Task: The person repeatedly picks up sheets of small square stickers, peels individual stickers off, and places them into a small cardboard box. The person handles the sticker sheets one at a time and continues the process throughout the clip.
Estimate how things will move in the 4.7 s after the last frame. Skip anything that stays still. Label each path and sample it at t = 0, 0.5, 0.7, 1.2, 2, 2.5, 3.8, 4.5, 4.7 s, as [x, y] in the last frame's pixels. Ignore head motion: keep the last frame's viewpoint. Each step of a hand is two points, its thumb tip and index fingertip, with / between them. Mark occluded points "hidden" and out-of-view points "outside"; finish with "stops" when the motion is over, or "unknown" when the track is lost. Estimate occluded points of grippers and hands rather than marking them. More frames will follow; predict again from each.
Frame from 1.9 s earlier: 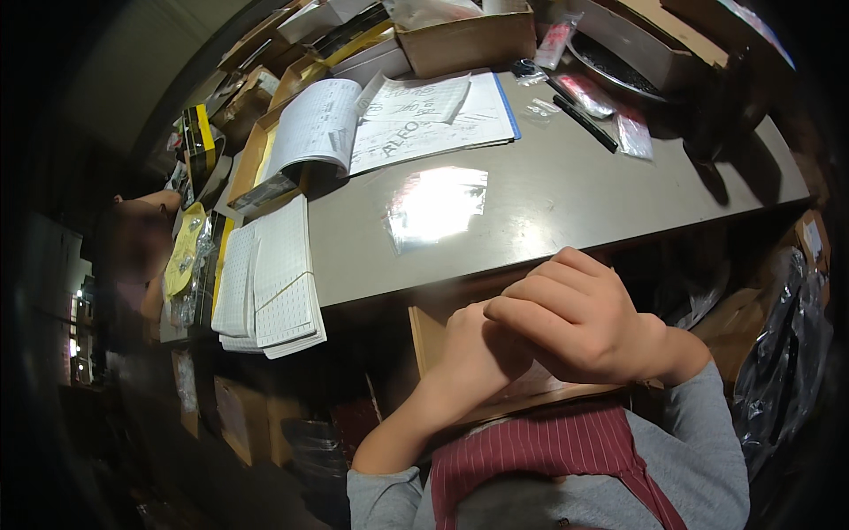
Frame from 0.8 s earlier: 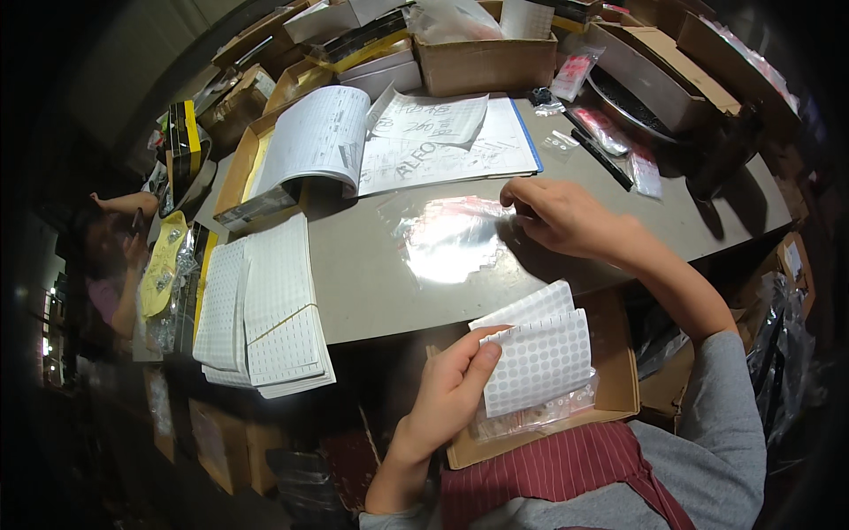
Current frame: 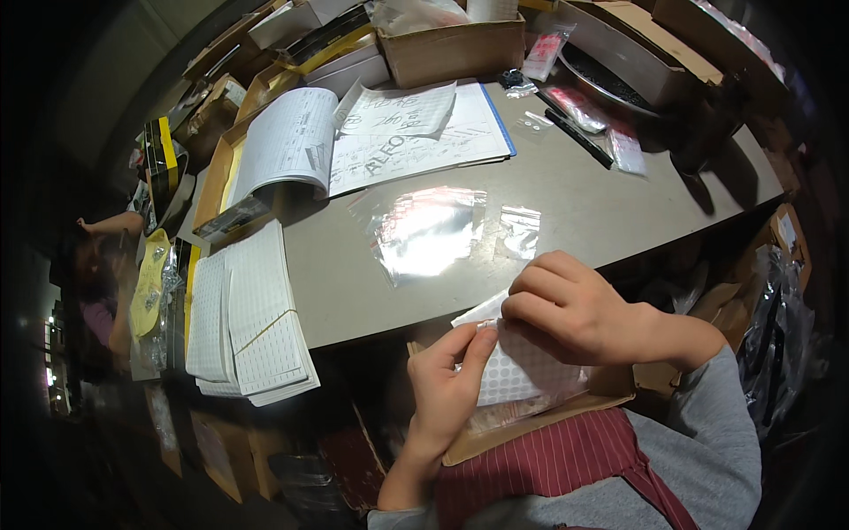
white sticker sheets: [512, 360] [515, 349] [500, 360] [506, 372] [451, 374] [515, 377] [518, 398] [498, 368] [502, 366]
left hand: [490, 334]/[488, 328] [474, 340]/[475, 336] [448, 360]/[454, 349] [466, 376]/[469, 362] [400, 384]/[408, 373] [459, 386]/[465, 368] [483, 381]/[486, 366] [463, 363]/[465, 350] [471, 364]/[472, 348]
right hand: [534, 328]/[520, 312] [528, 235]/[533, 216] [539, 241]/[538, 210] [533, 337]/[516, 310] [562, 251]/[562, 235] [542, 340]/[529, 313] [521, 359]/[511, 342] [533, 322]/[523, 291] [539, 329]/[522, 297]

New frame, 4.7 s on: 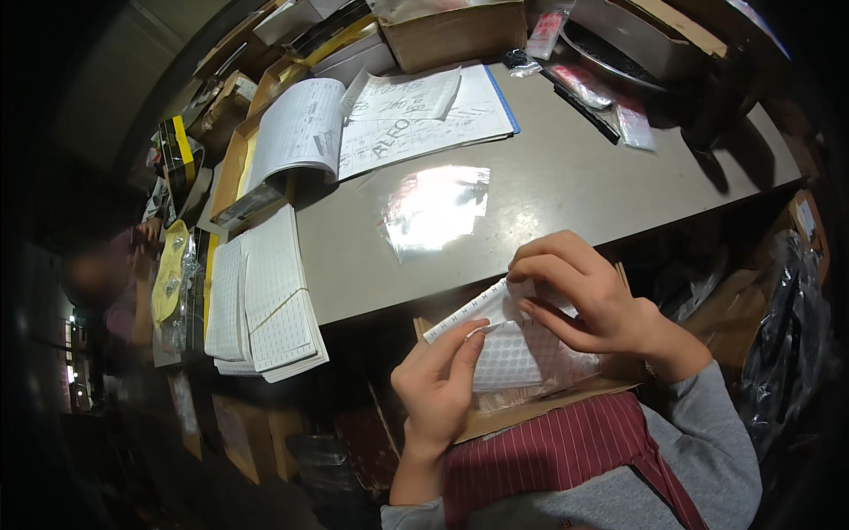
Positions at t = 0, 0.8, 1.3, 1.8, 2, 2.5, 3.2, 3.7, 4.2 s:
white sticker sheets: [504, 342] [489, 317] [478, 305] [477, 298] [478, 297] [480, 300] stops
small clear zip bag: hidden hidden hidden hidden [458, 189] [479, 184] [492, 181] [499, 164] [514, 153]
left hand: [474, 340]/[475, 323] [457, 316]/[461, 300] [450, 302]/[452, 287] [449, 290]/[449, 277] stops
right hand: [542, 305]/[522, 271] [524, 275]/[491, 253] [518, 252]/[488, 246] [489, 205]/[484, 195] [482, 190]/[485, 178] [512, 186]/[515, 170] [537, 169]/[520, 156] [524, 149]/[505, 132] [530, 249]/[498, 224]

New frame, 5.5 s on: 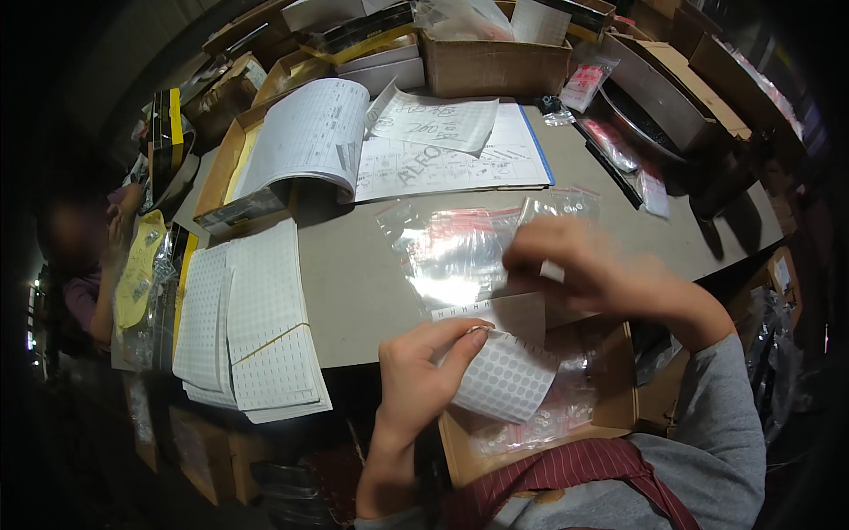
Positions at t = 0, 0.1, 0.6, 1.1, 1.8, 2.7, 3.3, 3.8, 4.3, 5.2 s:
white sticker sheets: [504, 358] [507, 357] [509, 356] [508, 358] [504, 361] [507, 360] [509, 356] [521, 356] stops
small clear zip bag: [564, 208] [564, 208] [564, 208] [564, 208] [564, 208] [564, 208] [564, 208] [564, 208] [582, 203] [612, 315]
left hand: [480, 337]/[480, 324] [480, 336]/[481, 324] [483, 333]/[483, 323] [483, 337]/[484, 325] [478, 337]/[478, 325] [482, 334]/[482, 323] [478, 333]/[479, 322] [491, 323]/[490, 314] [486, 314]/[483, 314] [485, 317]/[483, 316]
right hand: [537, 288]/[526, 261] [537, 249]/[537, 231] [536, 214]/[543, 196] [540, 226]/[532, 209] [519, 243]/[520, 227] [516, 231]/[519, 216] [541, 272]/[542, 243] [553, 344]/[550, 334] [598, 203]/[604, 189] [602, 209]/[612, 186]

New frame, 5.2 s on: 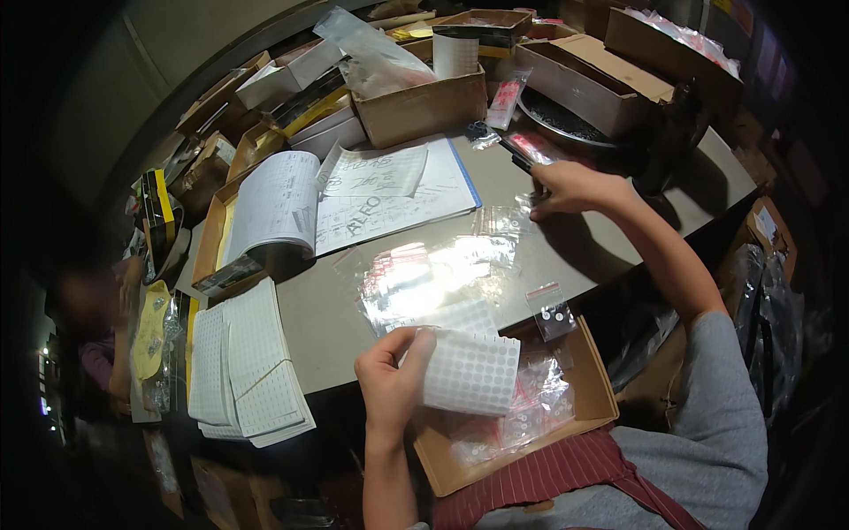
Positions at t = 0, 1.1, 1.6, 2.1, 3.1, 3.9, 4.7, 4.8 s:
small clear zip bag: hidden [500, 227] [498, 225] [517, 244] [534, 299] hidden hidden hidden
small clear zip bag: hidden hidden hidden hidden [499, 217] [502, 242] [506, 247] [508, 252]
right hand: [536, 216]/[544, 192] [505, 326]/[490, 304] [520, 214]/[519, 206] [536, 246]/[559, 222] [519, 212]/[506, 195] [521, 343]/[496, 318] [514, 252]/[523, 232] [518, 259]/[528, 235]

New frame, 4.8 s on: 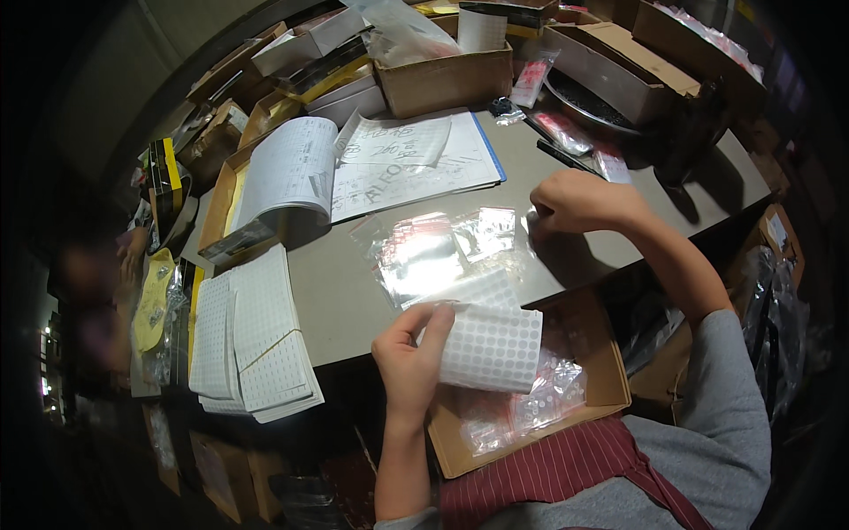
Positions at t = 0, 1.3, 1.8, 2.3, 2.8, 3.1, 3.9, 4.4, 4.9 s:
white sticker sheets: [488, 337] [487, 345] [485, 356] [491, 336] [490, 337] [490, 339] [407, 342] [443, 337] [447, 347]
small clear zip bag: hidden hidden hidden [468, 181] [482, 171] [483, 175] [545, 284] hidden hidden
small clear zip bag: [496, 231] [496, 231] [496, 231] [496, 231] [496, 231] [496, 231] [496, 231] [468, 239] hidden
left hand: [447, 312]/[449, 309] [442, 307]/[451, 305] [441, 314]/[455, 304] [450, 318]/[460, 306] [445, 317]/[459, 306] [442, 318]/[457, 308] [347, 323]/[361, 308] [400, 316]/[413, 308] [410, 327]/[422, 319]
right hand: [541, 236]/[552, 213] [465, 308]/[459, 287] [477, 297]/[457, 285] [484, 182]/[481, 171] [505, 179]/[512, 169] [496, 181]/[502, 163] [545, 270]/[555, 275] [483, 236]/[471, 223] [486, 240]/[472, 222]

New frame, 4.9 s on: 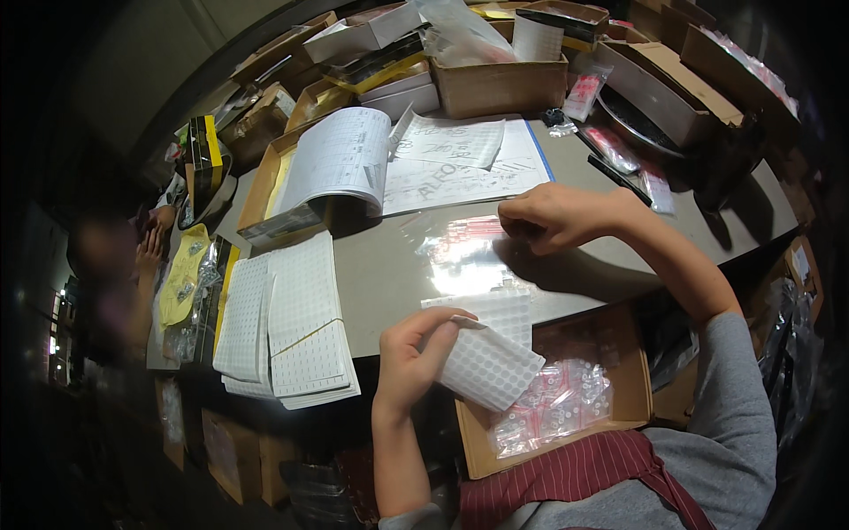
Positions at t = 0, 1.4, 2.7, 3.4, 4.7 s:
white sticker sheets: [488, 351] [523, 356] [542, 396] [525, 367] [525, 362]
small clear zip bag: hidden hidden hidden [488, 258] [532, 241]
left hand: [455, 328]/[465, 322] [492, 332]/[503, 324] [516, 349]/[526, 340] [500, 333]/[511, 326] [500, 331]/[511, 322]
right hand: [533, 249]/[521, 231] [532, 244]/[536, 226] [530, 324]/[518, 307] [522, 267]/[518, 253] [552, 242]/[558, 227]

